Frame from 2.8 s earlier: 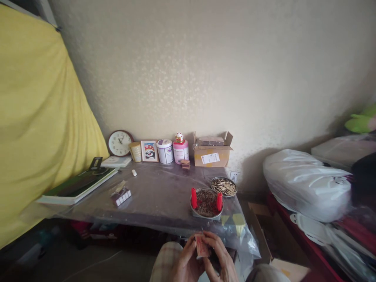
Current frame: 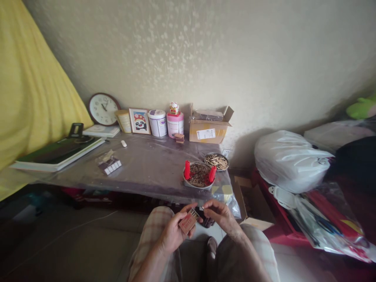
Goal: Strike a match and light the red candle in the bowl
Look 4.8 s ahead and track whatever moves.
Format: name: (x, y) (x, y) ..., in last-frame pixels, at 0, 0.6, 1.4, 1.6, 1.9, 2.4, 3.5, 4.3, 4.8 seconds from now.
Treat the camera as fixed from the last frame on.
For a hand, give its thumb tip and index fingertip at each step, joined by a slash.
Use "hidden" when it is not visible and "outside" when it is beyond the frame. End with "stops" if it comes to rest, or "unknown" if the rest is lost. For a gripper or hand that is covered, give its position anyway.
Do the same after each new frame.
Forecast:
small reddish matchbox: (188, 223) (188, 223) (191, 222) (189, 219) (186, 215) (186, 215) (191, 210) stops
left hand: (186, 212)/(196, 205) (189, 212)/(195, 206) (190, 212)/(198, 208) (187, 210)/(194, 204) (184, 206)/(189, 200) (183, 207)/(188, 198) (186, 209)/(189, 203) (188, 211)/(192, 206) (189, 212)/(192, 208)
right hand: (203, 209)/(204, 210) (202, 209)/(199, 212) (201, 209)/(202, 211) (204, 205)/(204, 206) (195, 218)/(195, 209) (187, 228)/(191, 207) (195, 217)/(195, 209) (205, 208)/(203, 208) (207, 209)/(204, 209)

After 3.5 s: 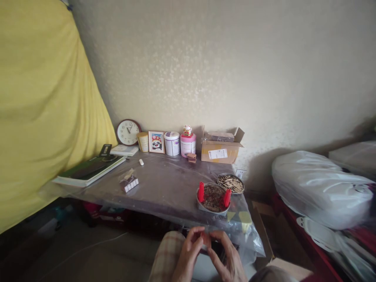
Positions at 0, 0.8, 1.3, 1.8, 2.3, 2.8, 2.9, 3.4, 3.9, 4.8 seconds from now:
small reddish matchbox: (205, 239) (207, 239) (208, 241) (215, 241) (217, 237) (204, 229) (200, 233) (197, 238) stops
wooden matchstick: hidden (214, 238) (217, 239) (222, 239) (230, 239) (251, 222) (253, 219) (253, 210) (245, 203) (235, 192)
left hand: (200, 237)/(203, 230) (203, 240)/(207, 234) (204, 240)/(206, 236) (213, 241)/(214, 233) (216, 235)/(216, 231) (196, 230)/(200, 228) (192, 231)/(196, 228) (190, 237)/(194, 233) stops
right hand: (210, 248)/(209, 238) (222, 238)/(218, 238) (223, 238)/(220, 239) (228, 246)/(224, 242) (241, 250)/(236, 245) (257, 227)/(254, 228) (260, 225)/(256, 226) (260, 215)/(258, 217) (251, 207)/(251, 208) (241, 196)/(241, 198)

